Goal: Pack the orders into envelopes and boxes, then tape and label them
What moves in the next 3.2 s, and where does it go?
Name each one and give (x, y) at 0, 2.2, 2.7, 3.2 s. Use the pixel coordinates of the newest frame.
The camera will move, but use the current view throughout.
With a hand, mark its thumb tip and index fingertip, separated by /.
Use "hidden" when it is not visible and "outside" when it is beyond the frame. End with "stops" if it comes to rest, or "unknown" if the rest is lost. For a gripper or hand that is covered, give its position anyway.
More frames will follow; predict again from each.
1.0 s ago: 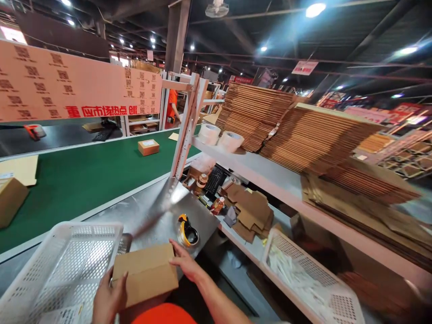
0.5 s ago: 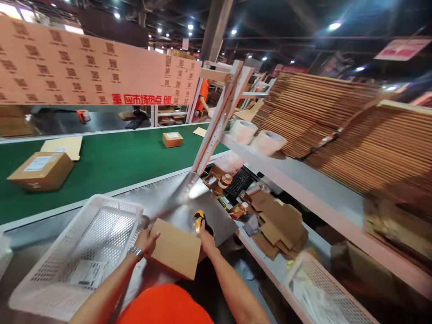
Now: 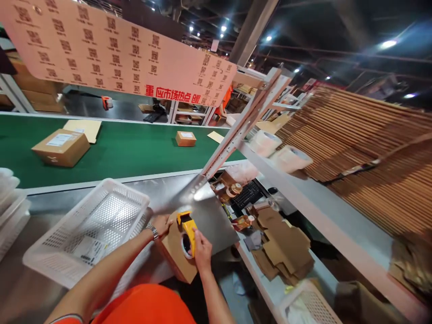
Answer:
small brown cardboard box: (177, 249) (179, 245) (179, 233) (178, 237)
yellow tape dispenser: (187, 234) hidden (210, 235) (213, 233)
left hand: (171, 219)/(171, 219) (172, 220)/(163, 230) (167, 217)/(160, 227) unknown

